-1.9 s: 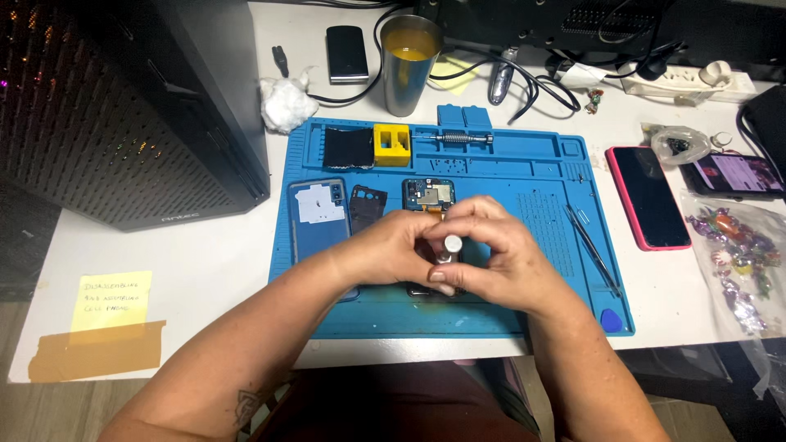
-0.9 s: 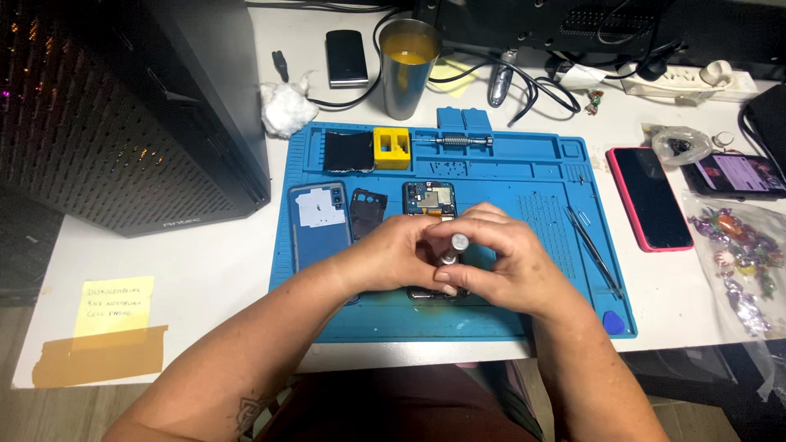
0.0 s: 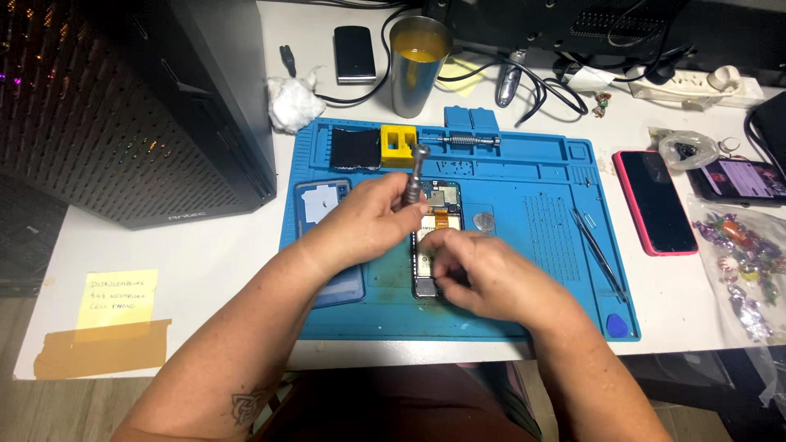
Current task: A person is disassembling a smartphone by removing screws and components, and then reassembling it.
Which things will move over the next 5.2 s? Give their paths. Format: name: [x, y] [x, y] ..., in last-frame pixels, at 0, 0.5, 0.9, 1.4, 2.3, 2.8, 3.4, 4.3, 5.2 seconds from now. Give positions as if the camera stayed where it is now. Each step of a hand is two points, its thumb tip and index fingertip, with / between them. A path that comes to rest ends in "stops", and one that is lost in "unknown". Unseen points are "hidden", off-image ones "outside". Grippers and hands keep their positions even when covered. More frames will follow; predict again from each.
silver precision screwdriver: [414, 182] [406, 163] [419, 187] [420, 190] [446, 223] [485, 261] [508, 264] [502, 270] [502, 281]
left hand: [423, 213]/[419, 209] [415, 189]/[418, 186] [422, 212]/[426, 209] [423, 220]/[423, 216] [439, 247]/[444, 242] [464, 287]/[472, 277] [467, 284]/[482, 273] [465, 279]/[481, 271] [503, 295]/[504, 281]
right hand: [444, 282]/[422, 242] [437, 282]/[420, 259] [437, 284]/[430, 273] [441, 284]/[428, 268] [456, 268]/[457, 242] [468, 279]/[477, 268] [496, 268]/[493, 261] [485, 274]/[480, 270] [470, 300]/[486, 279]

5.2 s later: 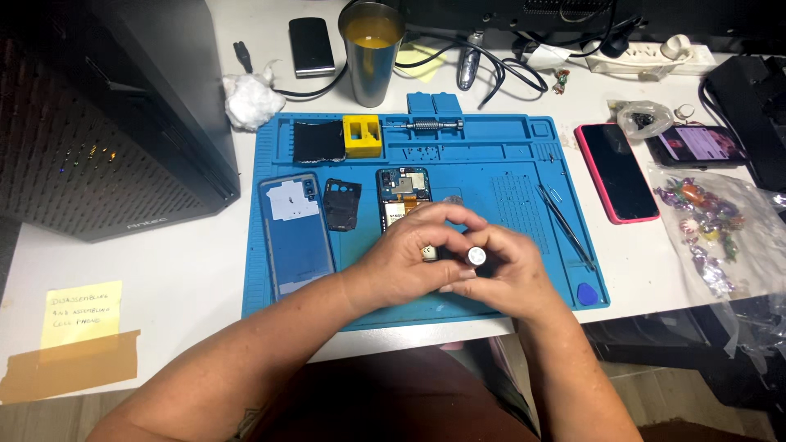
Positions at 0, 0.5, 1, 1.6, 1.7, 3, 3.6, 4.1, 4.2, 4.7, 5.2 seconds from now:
silver precision screwdriver: [473, 259] [470, 253] [466, 252] [465, 250] [460, 247] [428, 221] [430, 229] [431, 243] stops
left hand: [473, 272]/[473, 259] [468, 264]/[474, 255] [470, 266]/[478, 254] [470, 266]/[470, 253] [472, 267]/[465, 251] [441, 214]/[448, 210] [441, 222]/[449, 220] [442, 234]/[447, 234] [438, 235]/[445, 234] [439, 229]/[445, 227] [444, 238]/[449, 232]
right hand: [444, 281]/[458, 259] [445, 279]/[448, 263] [442, 278]/[441, 256] [439, 276]/[447, 256] [441, 275]/[452, 254] [442, 279]/[441, 264] [447, 279]/[446, 271] [448, 282]/[444, 276] [450, 281]/[447, 275] [521, 228]/[521, 210] [523, 224]/[519, 207]

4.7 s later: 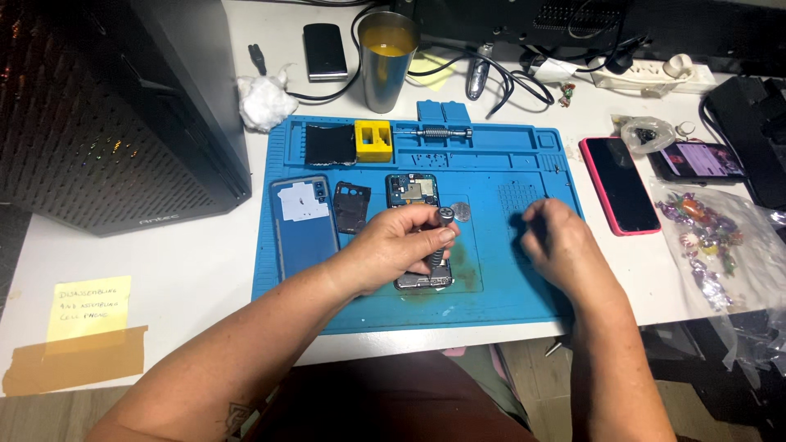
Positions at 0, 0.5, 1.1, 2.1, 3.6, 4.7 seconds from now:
silver precision screwdriver: [440, 239] [443, 244] [455, 255] [450, 255] [443, 240] [431, 248]
left hand: [449, 233]/[454, 232] [454, 242]/[458, 237] [461, 270]/[458, 262] [464, 280]/[454, 265] [456, 247]/[459, 239] [443, 245]/[445, 240]
right hand: [527, 235]/[527, 218] [528, 232]/[524, 215] [528, 221]/[530, 215] [430, 286]/[439, 270] [432, 278]/[440, 253] [434, 286]/[442, 284]

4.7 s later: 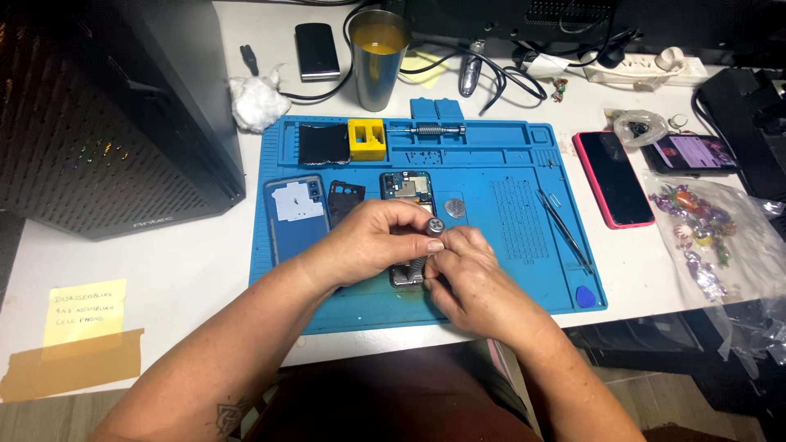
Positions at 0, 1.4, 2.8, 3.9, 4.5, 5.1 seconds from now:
silver precision screwdriver: [425, 247] [423, 250] [430, 249] [439, 254] [433, 256] [438, 261]
left hand: [438, 243]/[440, 238] [433, 242]/[436, 242] [439, 244]/[442, 238] [444, 266]/[445, 259] [451, 275]/[428, 265] [450, 278]/[438, 264]
right hand: [430, 285]/[438, 282] [432, 283]/[441, 282] [518, 219]/[521, 215] [514, 219]/[520, 216] [415, 288]/[433, 262] [407, 288]/[424, 269]

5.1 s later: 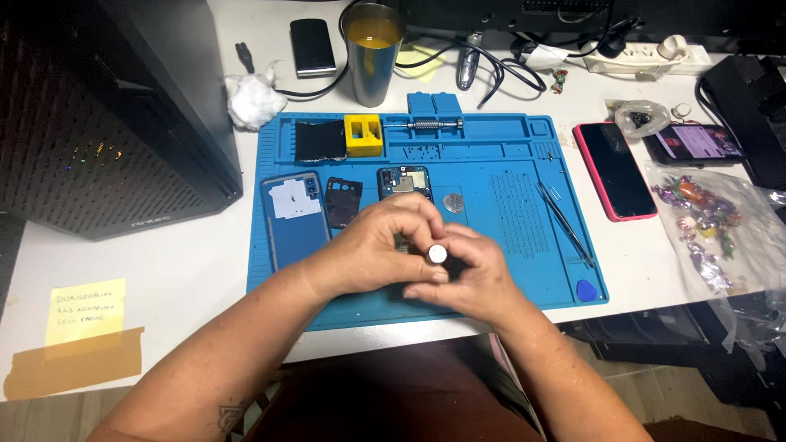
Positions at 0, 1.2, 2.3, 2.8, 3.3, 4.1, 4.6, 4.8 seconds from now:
silver precision screwdriver: [436, 257] [438, 244] [426, 244] [426, 243] [426, 245] [418, 248] [410, 248] [401, 245]
left hand: [447, 273]/[435, 260] [444, 262]/[430, 246] [442, 261]/[424, 244] [444, 262]/[426, 244] [445, 264]/[428, 250] [420, 264]/[421, 259] [416, 266]/[408, 259] [420, 262]/[396, 253]
right hand: [405, 284]/[422, 265] [415, 269]/[430, 259] [415, 267]/[424, 260] [419, 265]/[424, 265] [413, 270]/[424, 263] [397, 272]/[411, 269] [392, 273]/[402, 270] [392, 277]/[405, 258]

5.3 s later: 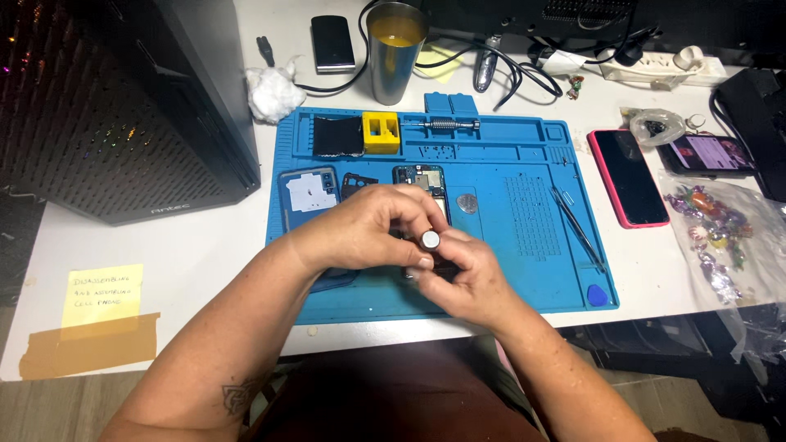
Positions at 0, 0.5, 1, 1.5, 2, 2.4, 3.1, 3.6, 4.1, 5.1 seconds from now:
silver precision screwdriver: [429, 244] [422, 247] [415, 257] [414, 238] [426, 243] [418, 241] [420, 241] [427, 226] [427, 230] [413, 231]
left hand: [431, 264]/[429, 253] [428, 272]/[443, 259] [423, 290]/[428, 269] [433, 280]/[421, 250] [432, 264]/[429, 253] [432, 272]/[410, 249] [421, 262]/[422, 246] [427, 246]/[424, 227] [423, 240]/[429, 224] [420, 254]/[408, 242]
right hand: [410, 272]/[418, 263] [408, 263]/[413, 274] [405, 276]/[411, 277] [402, 274]/[424, 228] [424, 267]/[432, 200] [416, 269]/[424, 188] [415, 270]/[418, 200] [415, 257]/[426, 195] [412, 257]/[426, 196] [400, 262]/[427, 188]

